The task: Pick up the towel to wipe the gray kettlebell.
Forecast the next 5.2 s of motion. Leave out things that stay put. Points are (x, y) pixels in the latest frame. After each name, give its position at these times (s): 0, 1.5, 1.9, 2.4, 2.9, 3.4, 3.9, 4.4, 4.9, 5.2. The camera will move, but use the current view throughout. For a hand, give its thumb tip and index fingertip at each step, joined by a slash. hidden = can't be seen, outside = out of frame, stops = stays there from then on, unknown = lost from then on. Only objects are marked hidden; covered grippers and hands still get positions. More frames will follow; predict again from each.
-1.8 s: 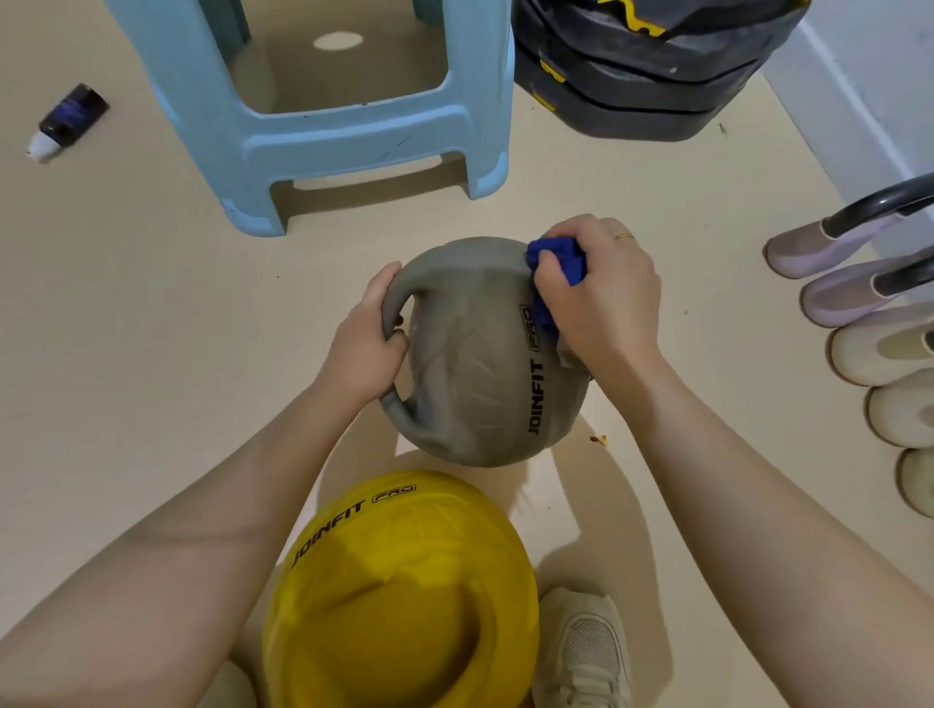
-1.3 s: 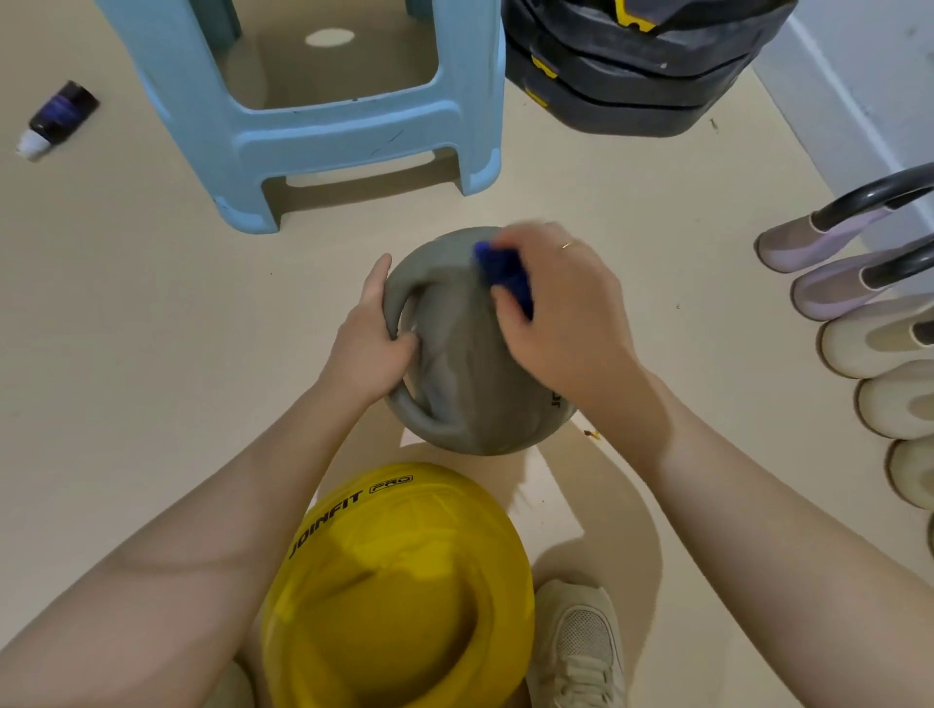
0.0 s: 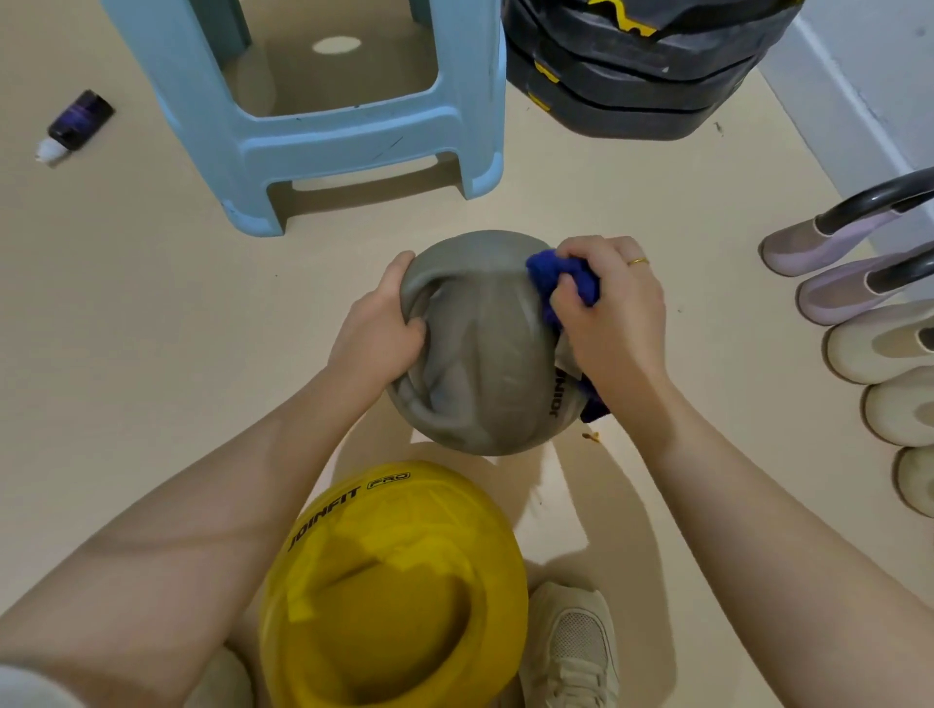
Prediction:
gray two-handled medicine ball (kettlebell): (489, 342) (472, 328) (462, 301) (439, 274) (438, 294) (428, 303) (433, 334) (430, 337) (430, 295) (400, 312)
blue towel: (565, 283) (522, 270) (476, 311) (499, 256) (509, 265) (514, 278) (482, 272) (468, 267) (519, 273) (497, 286)
left hand: (415, 314)/(417, 248) (383, 300)/(386, 266) (380, 293)/(378, 274) (362, 317)/(377, 308) (363, 306)/(348, 304) (417, 308)/(349, 192) (430, 385)/(383, 277) (412, 393)/(377, 280) (426, 276)/(396, 194) (365, 336)/(340, 234)
right hand: (568, 277)/(550, 253) (547, 264)/(524, 246) (504, 305)/(483, 292) (526, 251)/(512, 231) (528, 266)/(519, 239) (534, 270)/(526, 252) (472, 263)/(451, 247) (475, 270)/(447, 241) (539, 283)/(529, 256) (510, 277)/(491, 252)

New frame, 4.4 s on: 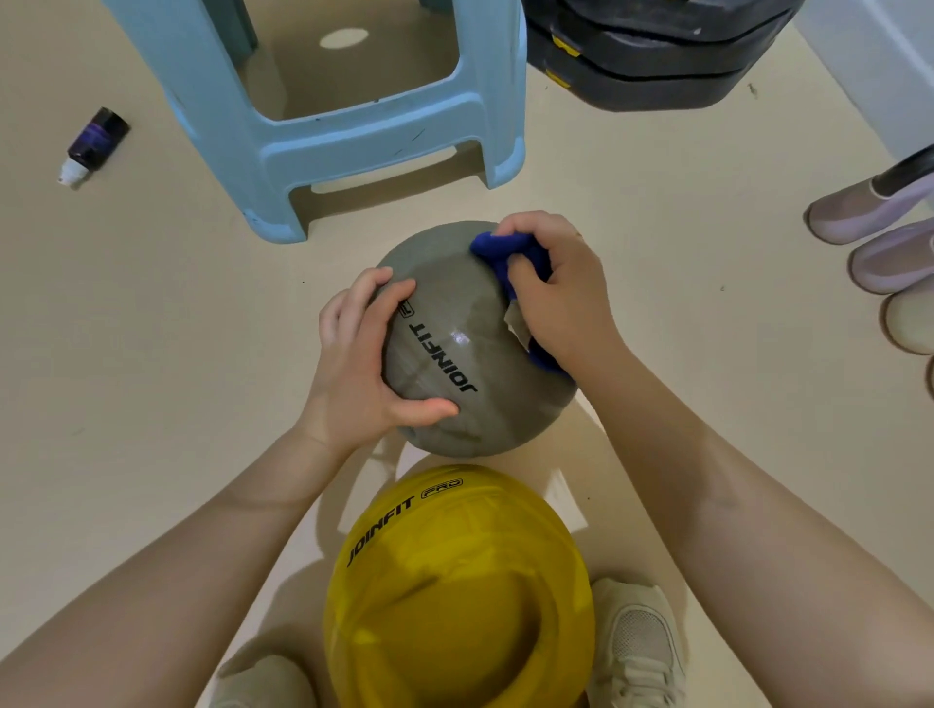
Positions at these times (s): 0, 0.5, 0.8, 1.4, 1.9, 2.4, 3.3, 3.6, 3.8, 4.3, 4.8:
gray two-handled medicine ball (kettlebell): (476, 339) (471, 294) (443, 314) (391, 356) (394, 353) (409, 307) (437, 256) (447, 284) (499, 356) (514, 300) (516, 290)
blue towel: (512, 263) (564, 265) (541, 280) (436, 348) (428, 312) (530, 348) (567, 284) (564, 312) (623, 409) (612, 278) (610, 234)
left hand: (462, 399)/(415, 282) (468, 276)/(428, 190) (411, 342)/(375, 237) (396, 405)/(379, 297) (399, 401)/(386, 295) (421, 262)/(410, 233) (428, 333)/(405, 347) (414, 345)/(399, 383) (420, 327)/(436, 360) (452, 217)/(475, 249) (468, 210)/(462, 239)
right hand: (519, 264)/(489, 236) (586, 273)/(573, 246) (555, 269)/(533, 245) (440, 340)/(436, 320) (421, 285)/(401, 278) (539, 309)/(527, 310) (568, 239)/(572, 250) (562, 273)/(564, 288) (622, 360)/(644, 371) (604, 275)/(609, 242) (617, 234)/(612, 213)

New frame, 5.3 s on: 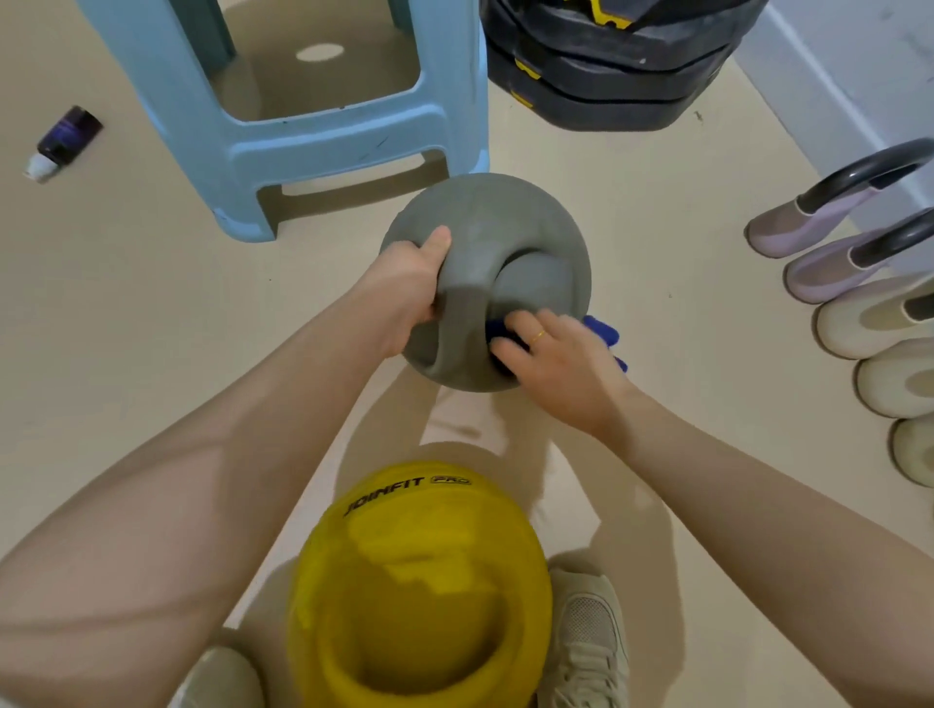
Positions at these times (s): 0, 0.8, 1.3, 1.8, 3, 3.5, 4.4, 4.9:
gray two-handled medicine ball (kettlebell): (487, 282) (480, 280) (474, 281) (475, 275) (446, 270) (426, 269) (421, 244) (435, 272)
blue towel: (508, 336) (542, 285) (457, 246) (447, 283) (493, 390) (475, 251) (479, 276) (495, 360)
left hand: (440, 221)/(447, 254) (444, 232)/(449, 268) (439, 253)/(450, 275) (438, 247)/(448, 277) (386, 264)/(410, 283) (422, 336)/(394, 258) (430, 267)/(398, 206) (458, 326)/(430, 269)
right hand: (529, 347)/(512, 344) (547, 247)/(535, 222) (471, 264)/(443, 240) (464, 284)/(454, 285) (454, 340)/(474, 284) (493, 288)/(465, 232) (471, 289)/(474, 258) (504, 312)/(488, 301)

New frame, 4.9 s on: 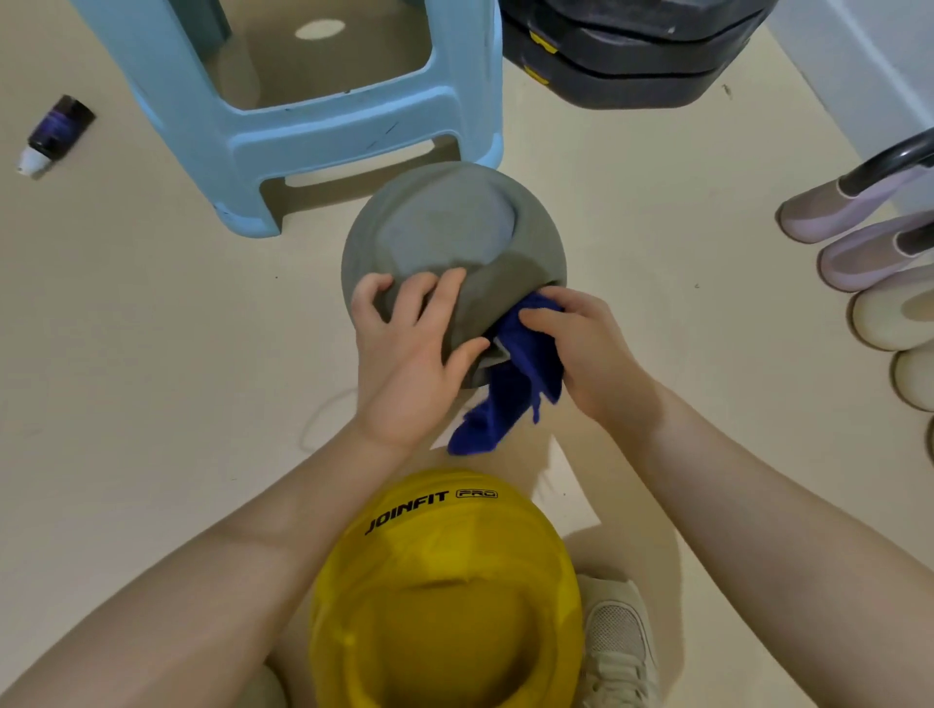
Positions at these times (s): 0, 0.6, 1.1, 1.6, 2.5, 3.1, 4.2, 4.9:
gray two-handled medicine ball (kettlebell): (454, 273) (444, 279) (437, 286) (448, 286) (348, 353) (376, 356) (399, 312) (413, 310)
blue towel: (518, 365) (549, 354) (524, 251) (589, 365) (488, 316) (500, 362) (417, 319) (485, 290)
left hand: (479, 331)/(449, 270) (451, 342)/(438, 287) (455, 347)/(446, 290) (510, 284)/(480, 254) (233, 357)/(266, 352) (251, 329)/(292, 342) (378, 254)/(345, 245) (399, 250)/(387, 276)
right hand: (527, 314)/(510, 302) (584, 292)/(571, 270) (531, 266)/(522, 234) (637, 305)/(616, 286) (436, 248)/(408, 257) (479, 306)/(477, 333) (425, 339)/(429, 309) (486, 300)/(480, 271)

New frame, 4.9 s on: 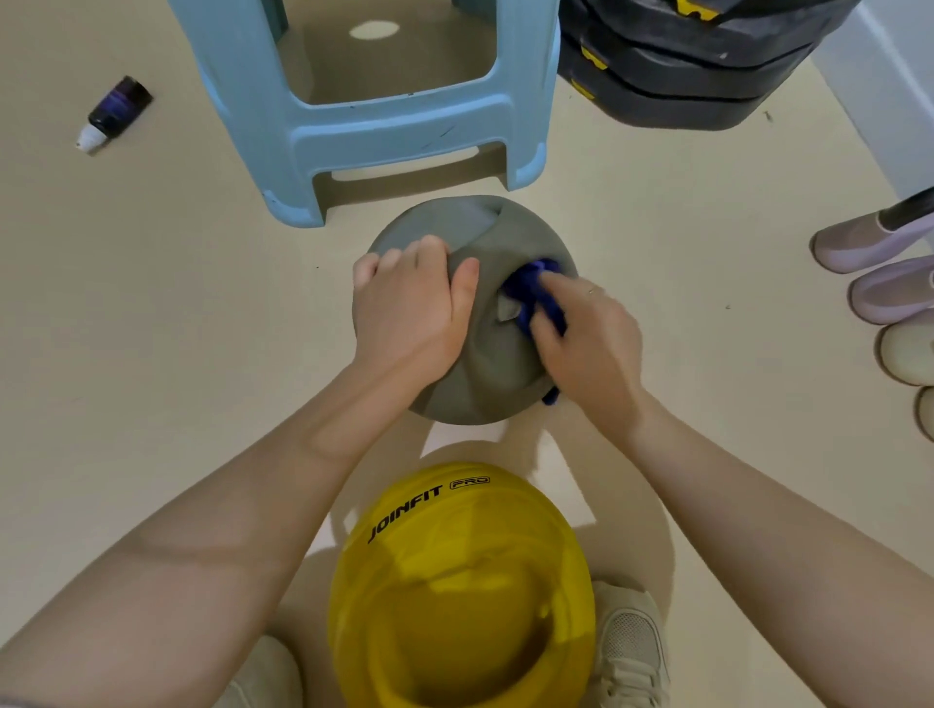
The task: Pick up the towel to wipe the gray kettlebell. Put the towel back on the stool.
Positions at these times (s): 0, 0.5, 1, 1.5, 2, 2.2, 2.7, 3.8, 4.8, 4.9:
gray two-handled medicine ball (kettlebell): (467, 309) (471, 313) (474, 347) (456, 345) (477, 346) (482, 337) (479, 311) (443, 251) (445, 261) (445, 261)
blue towel: (536, 295) (480, 364) (524, 256) (462, 300) (480, 249) (479, 272) (521, 240) (688, 397) (661, 430) (624, 436)
left hand: (463, 251)/(443, 275) (460, 264)/(432, 273) (447, 380)/(463, 305) (431, 382)/(418, 229) (472, 379)/(419, 197) (486, 370)/(410, 192) (499, 288)/(449, 205) (537, 324)/(532, 230) (526, 358)/(557, 322) (529, 364)/(563, 333)
right hand: (538, 305)/(531, 277) (479, 384)/(461, 356) (534, 252)/(512, 247) (478, 307)/(461, 317) (496, 226)/(481, 227) (496, 254)/(486, 275) (534, 228)/(523, 215) (729, 380)/(706, 367) (617, 440)/(652, 408) (583, 449)/(611, 410)

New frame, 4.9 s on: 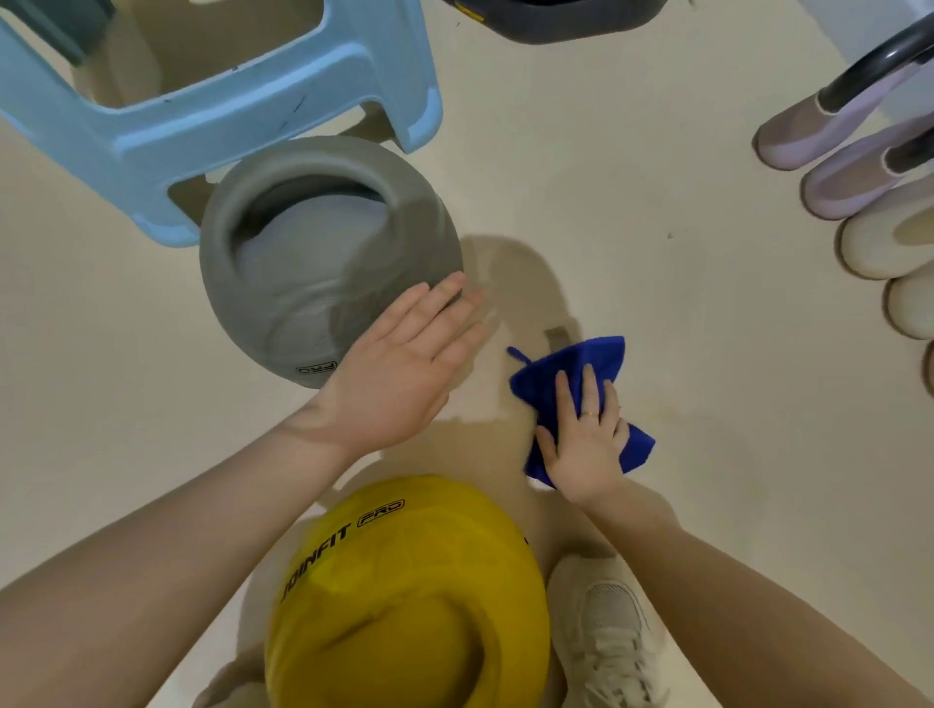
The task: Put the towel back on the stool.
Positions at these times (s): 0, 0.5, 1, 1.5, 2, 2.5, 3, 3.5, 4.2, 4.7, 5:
blue towel: (578, 400) (540, 448) (582, 628) (589, 636) (721, 545) (693, 488) (681, 533) (670, 542) (602, 438) (629, 442) (678, 424)
yellow two-handled medicine ball (kettlebell): (407, 610) (407, 610) (403, 635) (431, 618) (585, 486) (567, 442) (545, 514) (504, 555) (479, 574) (482, 563) (477, 556)
left hand: (439, 361)/(472, 318) (348, 451)/(395, 421) (308, 534)/(353, 524) (317, 529)/(363, 536) (501, 372)/(522, 411) (460, 351)/(485, 399) (587, 459)/(593, 352) (647, 414)/(597, 405) (596, 474)/(576, 441) (597, 453)/(576, 429) (597, 438)/(573, 424)
right hand: (538, 423)/(561, 375) (525, 483)/(519, 445) (557, 528)/(545, 550) (580, 582)/(549, 594) (725, 503)/(710, 513) (705, 450)/(699, 464) (694, 496)/(690, 509) (656, 497)/(630, 506) (547, 473)/(525, 431) (561, 473)/(543, 438) (651, 424)/(632, 383)

